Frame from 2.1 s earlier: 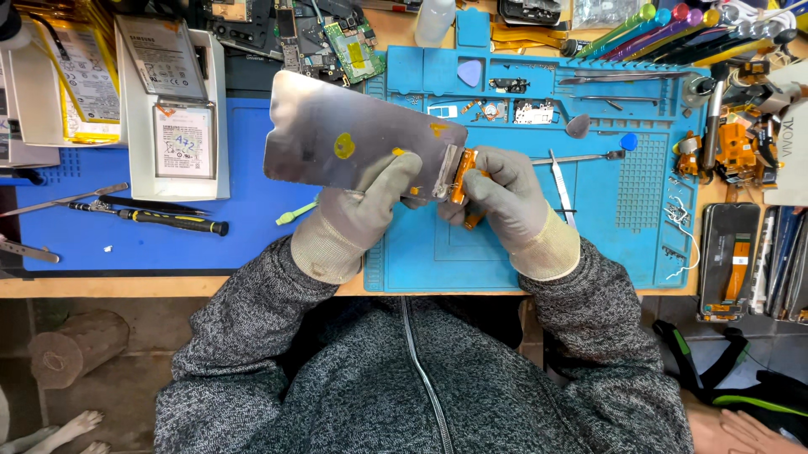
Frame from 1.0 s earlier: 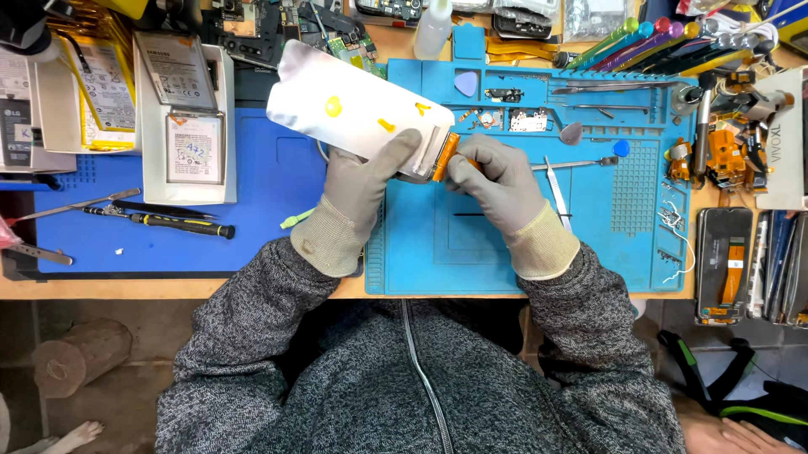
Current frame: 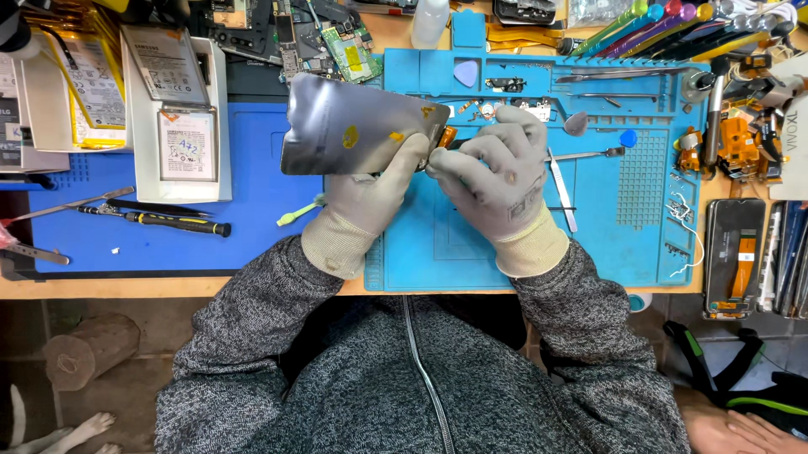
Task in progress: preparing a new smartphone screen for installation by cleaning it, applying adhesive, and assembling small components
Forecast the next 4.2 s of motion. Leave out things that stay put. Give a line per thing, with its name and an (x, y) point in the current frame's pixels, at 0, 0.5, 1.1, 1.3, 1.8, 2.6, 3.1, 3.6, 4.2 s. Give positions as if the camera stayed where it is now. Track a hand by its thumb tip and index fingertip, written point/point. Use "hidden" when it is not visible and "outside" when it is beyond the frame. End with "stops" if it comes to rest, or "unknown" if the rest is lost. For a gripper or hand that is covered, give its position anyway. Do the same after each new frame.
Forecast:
phone display panel with silver back: (364, 129) (324, 128) (370, 136) (377, 125) (489, 19) (395, 189) (382, 200) (385, 193) (383, 186)
orange flex cable: (447, 139) (438, 114) (470, 156) (478, 148) (535, 119) (492, 189) (480, 183) (489, 167) (473, 156)
left hand: (415, 145)/(410, 130) (400, 155)/(401, 139) (401, 136)/(408, 119) (425, 149)/(417, 129) (395, 218)/(370, 46) (453, 206)/(454, 132) (424, 189)/(424, 182) (421, 182)/(418, 180) (413, 172)/(403, 172)
right hand: (444, 143)/(436, 161) (406, 218)/(413, 199) (438, 161)/(449, 161) (449, 149)/(456, 162) (528, 108)/(534, 116) (454, 185)/(457, 182) (475, 186)/(472, 177) (487, 177)/(485, 153) (643, 82)/(611, 85)

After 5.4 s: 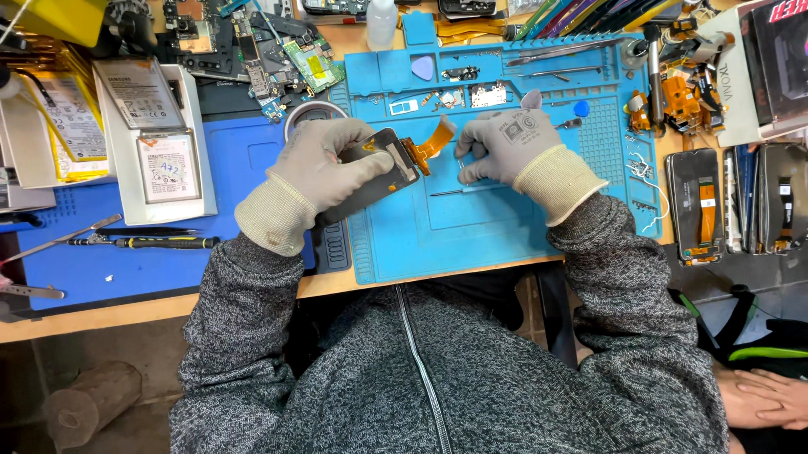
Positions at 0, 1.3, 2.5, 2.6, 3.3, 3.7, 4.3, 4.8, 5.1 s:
phone display panel with silver back: (359, 179) (361, 184) (361, 185) (361, 185) (373, 201) (380, 200) (392, 193) (399, 184) (401, 184)
orange flex cable: (434, 141) (438, 149) (439, 149) (439, 149) (388, 106) (389, 108) (401, 88) (401, 94) (397, 82)
small thin metal blade: (461, 168) (461, 168) hidden hidden hidden (465, 135) (445, 143) stops
left hand: (380, 155)/(377, 161) (388, 161)/(382, 165) (392, 164)/(376, 181) (400, 165)/(380, 180) (372, 160)/(369, 118) (384, 155)/(395, 133) (404, 157)/(406, 95) (410, 137)/(411, 88) (407, 142)/(409, 93)
right hand: (460, 181)/(476, 156) (456, 188)/(471, 152) (462, 181)/(483, 151) (464, 184)/(474, 159) (474, 181)/(472, 154) (460, 140)/(469, 120) (454, 145)/(459, 132) (447, 160)/(455, 142) (453, 153)/(457, 140)

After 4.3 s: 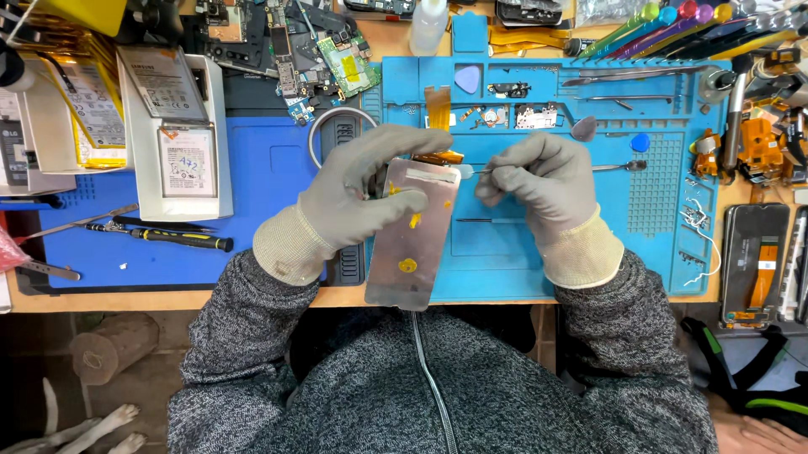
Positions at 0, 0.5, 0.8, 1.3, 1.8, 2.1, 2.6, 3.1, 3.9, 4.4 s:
phone display panel with silver back: (413, 235) (421, 231) (424, 231) (433, 248) (435, 269) (434, 274) (442, 266) stops
orange flex cable: (438, 119) (437, 130) (434, 116) (449, 145) (464, 136) (472, 143) (477, 132) (482, 137) (488, 137) (485, 144)
small thin metal blade: (480, 173) (479, 179) (480, 175) (475, 174) (474, 187) (474, 188) (477, 197) (484, 208) stops
left hand: (431, 195)/(443, 128) (440, 180)/(450, 124) (437, 185)/(447, 129) (440, 198)/(463, 155) (451, 220)/(474, 164) (461, 223)/(487, 166) (449, 229)/(474, 177) (441, 236)/(465, 188) stops
right hand: (490, 173)/(497, 160) (480, 191)/(491, 172) (487, 182)/(494, 169) (479, 186)/(491, 169) (476, 190)/(483, 182) (473, 198)/(479, 189) (476, 204)/(482, 189) (480, 213)/(482, 198) (478, 219)/(482, 202) (476, 220)/(480, 200)

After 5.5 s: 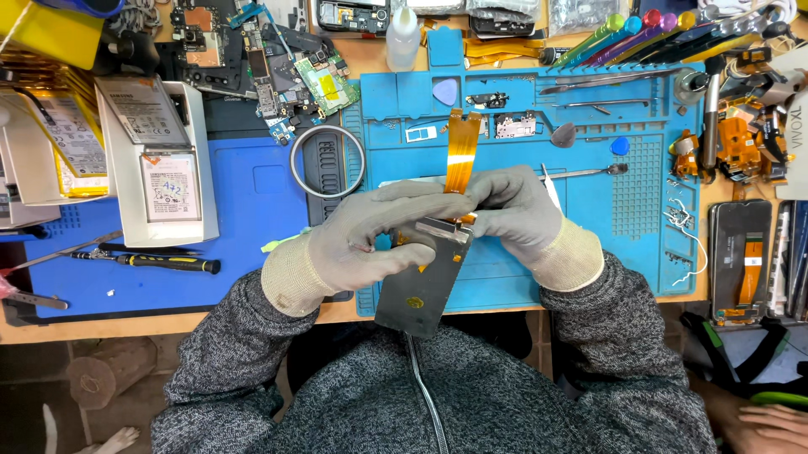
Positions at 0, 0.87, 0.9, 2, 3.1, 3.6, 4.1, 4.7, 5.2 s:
phone display panel with silver back: (423, 277) (426, 283) (426, 283) (431, 286) (425, 292) (417, 287) (411, 281) (415, 310) (419, 301)
orange flex cable: (461, 154) (463, 156) (463, 156) (466, 161) (466, 160) (445, 146) (419, 138) (471, 158) (479, 143)
left hand: (421, 258)/(443, 208) (425, 262)/(448, 212) (425, 262)/(448, 211) (438, 258)/(461, 208) (439, 258)/(465, 205) (424, 302)/(447, 182) (420, 243)/(430, 154) (443, 276)/(475, 217) (448, 265)/(474, 212)
right hand: (459, 232)/(458, 210) (451, 228)/(459, 210) (451, 229)/(459, 209) (432, 209)/(441, 209) (421, 213)/(423, 190) (432, 196)/(443, 181) (443, 187)/(436, 173) (482, 148)/(465, 149) (479, 148)/(485, 151)

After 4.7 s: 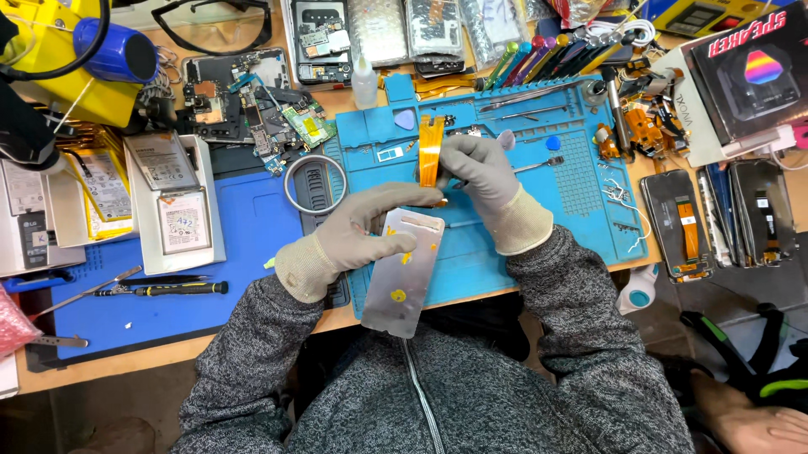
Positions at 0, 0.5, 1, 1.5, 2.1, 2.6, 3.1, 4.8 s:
phone display panel with silver back: (403, 274) (406, 272) (409, 264) (406, 244) (404, 221) (399, 224) (402, 208) (392, 204)
orange flex cable: (429, 151) (436, 148) (483, 106) (467, 120) (410, 188) (401, 206) (421, 183) (620, 105)
left hand: (420, 240)/(438, 190) (425, 236)/(439, 193) (421, 233)/(431, 199) (411, 205)/(419, 180) (385, 180)/(390, 168) (372, 168)/(388, 167) (355, 154)/(384, 165) (369, 177)/(344, 122)
right hand: (438, 148)/(427, 154) (437, 151)/(443, 154) (480, 112)/(483, 121) (468, 126)/(476, 131) (407, 213)/(412, 204) (401, 221)/(402, 215) (427, 205)/(425, 199) (657, 125)/(635, 106)

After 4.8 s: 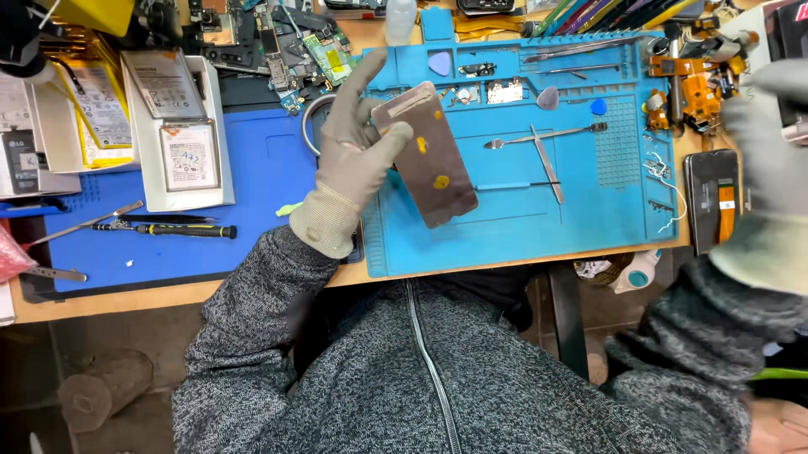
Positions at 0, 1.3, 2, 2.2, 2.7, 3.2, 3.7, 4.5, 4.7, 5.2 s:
phone display panel with silver back: (425, 155) (430, 97) (463, 72) (463, 63) (418, 87) (458, 99) (434, 107) (438, 136) (499, 165) (579, 319)
left hand: (404, 121)/(382, 52) (383, 96)/(361, 66) (411, 120)/(409, 115) (416, 125)/(414, 120) (409, 123)/(408, 121) (449, 160)/(428, 110) (417, 127)/(415, 126) (415, 130)/(415, 142) (398, 116)/(407, 124) (442, 150)/(435, 166)
right hand: (744, 92)/(723, 66) (468, 105)/(482, 103) (476, 101)/(486, 84) (457, 110)/(459, 114) (448, 123)/(451, 107) (458, 124)/(461, 105) (437, 136)/(448, 131) (460, 170)/(456, 166) (513, 201)/(505, 199) (599, 341)/(602, 340)

